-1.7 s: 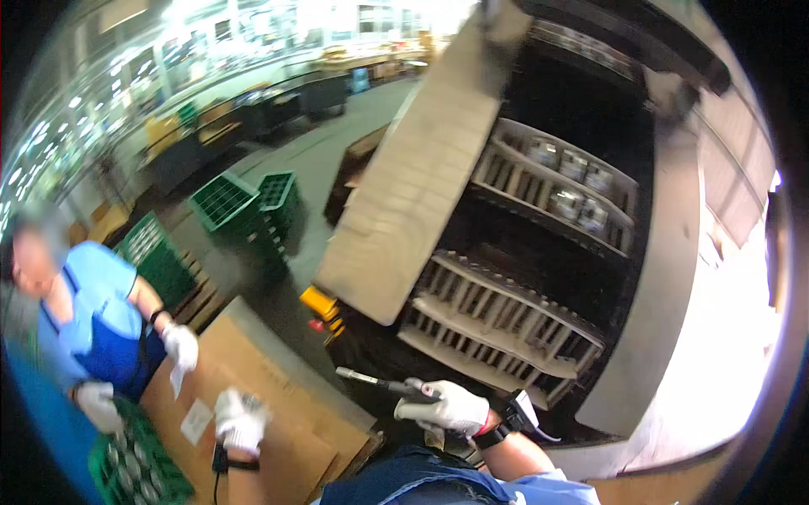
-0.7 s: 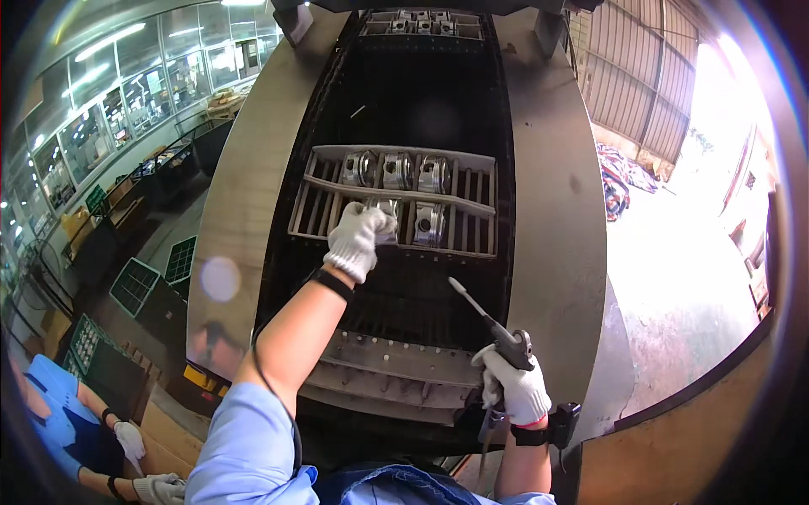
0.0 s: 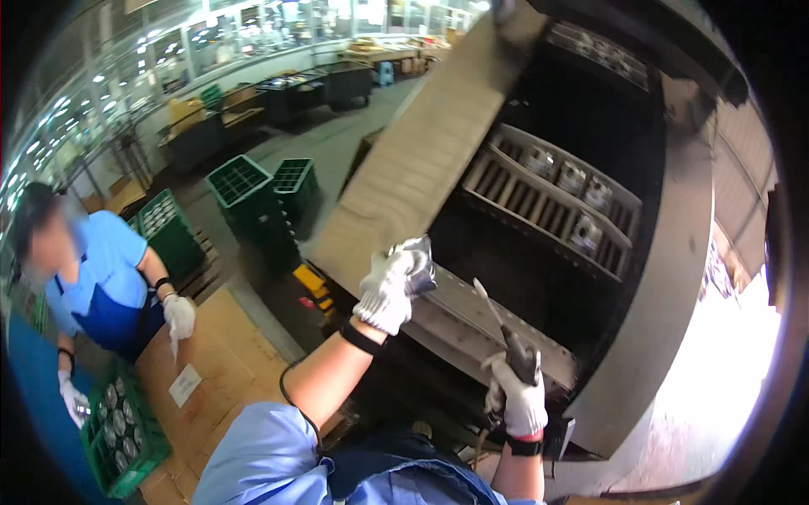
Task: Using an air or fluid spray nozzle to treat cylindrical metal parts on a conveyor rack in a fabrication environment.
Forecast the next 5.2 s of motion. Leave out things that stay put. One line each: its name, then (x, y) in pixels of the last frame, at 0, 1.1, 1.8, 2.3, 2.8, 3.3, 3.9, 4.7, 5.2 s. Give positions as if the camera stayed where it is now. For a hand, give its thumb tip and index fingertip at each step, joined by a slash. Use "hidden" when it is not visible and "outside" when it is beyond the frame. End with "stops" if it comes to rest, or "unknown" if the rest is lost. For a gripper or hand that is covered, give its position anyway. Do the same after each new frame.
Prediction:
air spray gun: (516, 350) (621, 340) (582, 336) (514, 347) (352, 396) (651, 263) (637, 333) (543, 311) (435, 359)
metal piston: (585, 235) (585, 235) (541, 253) (430, 274) (246, 377) hidden hidden hidden hidden
metal piston: (541, 163) (541, 163) (541, 163) (541, 163) (541, 163) (541, 163) (539, 171) (481, 228) (334, 283)
left hand: (407, 254)/(404, 250) (530, 271)/(517, 224) (521, 228)/(556, 238) (405, 258)/(428, 251) (235, 361)/(241, 365) (254, 314)/(245, 300) (537, 178)/(524, 157) (445, 228)/(483, 230) (324, 284)/(330, 271)
right hand: (494, 365)/(489, 368) (605, 345)/(600, 356) (568, 343)/(562, 347) (494, 364)/(486, 370) (350, 416)/(355, 416) (637, 264)/(632, 279) (623, 338)/(614, 343) (524, 329)/(515, 340) (426, 389)/(420, 393)

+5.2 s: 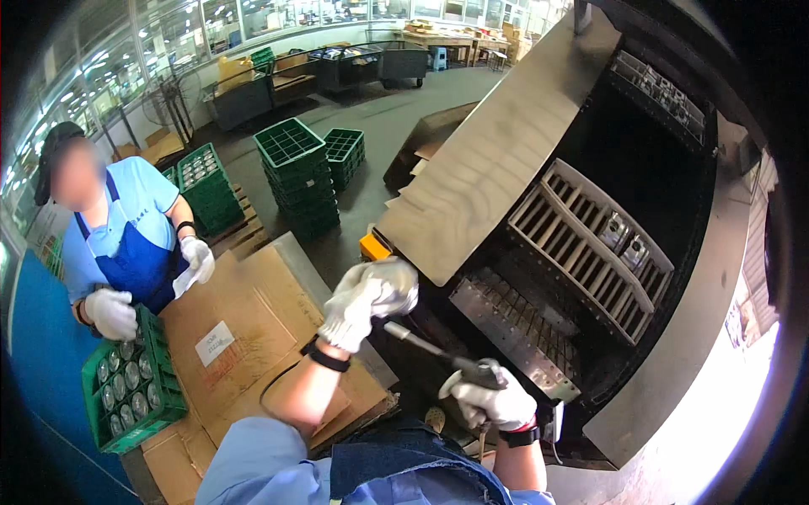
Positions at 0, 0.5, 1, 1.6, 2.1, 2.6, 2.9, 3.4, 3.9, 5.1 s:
air spray gun: (468, 367) (622, 321) (634, 363) (621, 349) (574, 343) (492, 348) (649, 343) (637, 376) (626, 349) (400, 383)
metal piston: (392, 287) (245, 357) (323, 356) hidden hidden hidden hidden hidden hidden hidden
metal piston: (614, 232) (614, 232) (614, 232) (597, 244) (500, 250) (274, 325) (264, 350) hidden hidden hidden
metal piston: (636, 254) (636, 254) (636, 254) (636, 254) (636, 254) (636, 254) (636, 254) (634, 256) (615, 258) (292, 347)
left hand: (374, 279)/(381, 266) (237, 346)/(227, 338) (598, 252)/(599, 203) (577, 229)/(607, 246) (468, 242)/(482, 240) (271, 320)/(267, 310) (270, 318)/(256, 301) (635, 279)/(623, 239) (596, 233)/(624, 250) (291, 369)/(279, 365)
right hand: (455, 393)/(448, 394) (605, 321)/(600, 327) (622, 361)/(614, 367) (605, 351)/(597, 351) (553, 352)/(545, 353) (477, 367)/(474, 365) (634, 340)/(628, 344) (621, 373)/(617, 374) (611, 353)/(602, 353) (396, 402)/(397, 394)

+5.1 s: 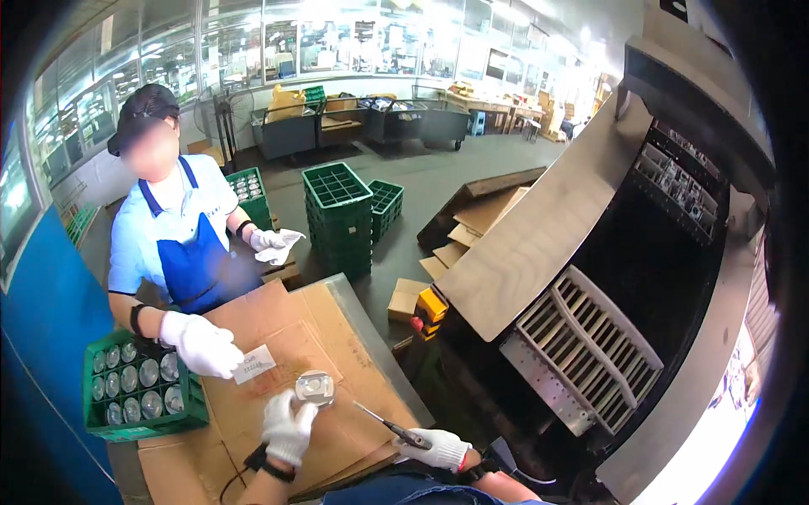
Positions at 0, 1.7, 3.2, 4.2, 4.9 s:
air spray gun: (404, 434) (494, 444) hidden hidden hidden
left hand: (308, 407)/(297, 402) outside (387, 361)/(356, 340) (373, 349)/(349, 326) (354, 342)/(334, 320)
right hand: (398, 449)/(399, 443) (489, 460)/(483, 457) outside/(498, 501) outside outside

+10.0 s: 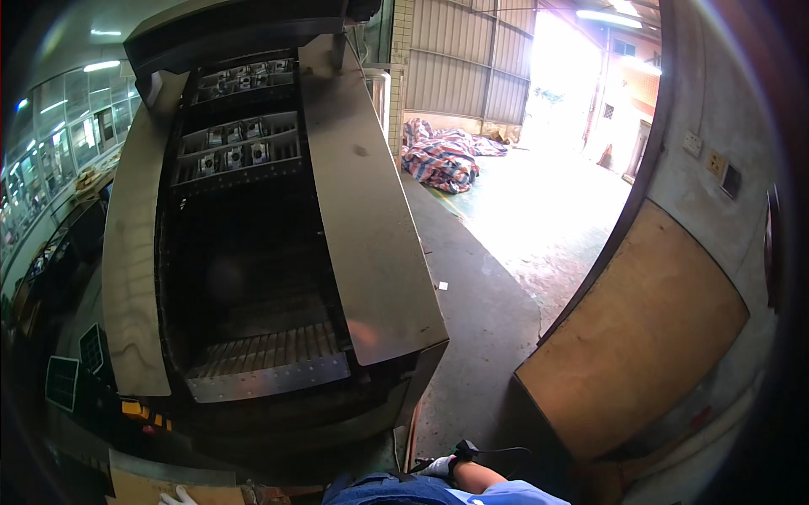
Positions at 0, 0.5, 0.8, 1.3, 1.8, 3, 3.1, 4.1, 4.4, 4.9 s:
air spray gun: (421, 465) (423, 466) (424, 466) hidden hidden hidden hidden (315, 259) (251, 147) (317, 126)
left hand: (179, 487)/(161, 497) (178, 487)/(160, 497) (177, 488)/(160, 498) (177, 490)/(160, 499) (176, 490)/(158, 499) (182, 495)/(161, 503) (182, 495)/(161, 503) (188, 500)/outside (183, 501)/outside (116, 424)/(107, 414)

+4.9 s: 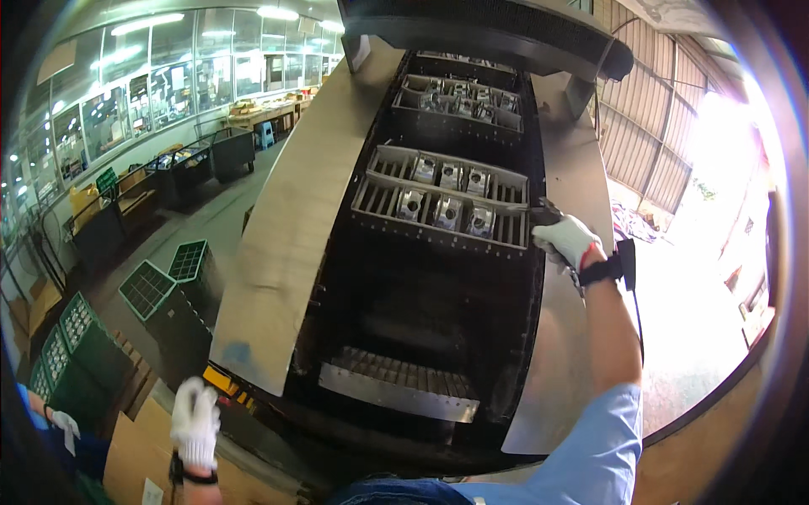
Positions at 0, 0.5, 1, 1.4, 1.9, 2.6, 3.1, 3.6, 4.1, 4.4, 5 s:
air spray gun: (554, 217) (566, 263) (562, 263) (444, 358) (374, 432) (323, 415) (555, 345) (559, 343) (434, 362) (402, 401) (316, 451)
metal piston: (410, 205) (412, 203) (409, 214) (370, 307) (235, 376) (181, 498) (166, 496) (166, 496) (166, 496) (166, 496) hidden
metal piston: (447, 213) (447, 213) (447, 213) (447, 213) (447, 213) (447, 213) (447, 213) (435, 224) (356, 299) (265, 351) (180, 459)
left hand: (207, 399)/(199, 381) (414, 210)/(389, 206) (399, 218)/(400, 215) (362, 312)/(365, 287) (224, 364)/(250, 357) (197, 498)/(160, 482) (418, 267)/(393, 238) (423, 229)/(422, 222) (353, 308)/(347, 288) (247, 344)/(262, 333) (199, 458)/(176, 445)
right hand: (537, 233)/(544, 247) (554, 277)/(556, 287) (549, 279)/(552, 291) (424, 379)/(429, 389) (370, 451)/(373, 458) (323, 442)/(317, 426) (539, 358)/(537, 369) (539, 356)/(534, 362) (412, 385)/(413, 388) (387, 426)/(387, 431) (314, 472)/(316, 473)

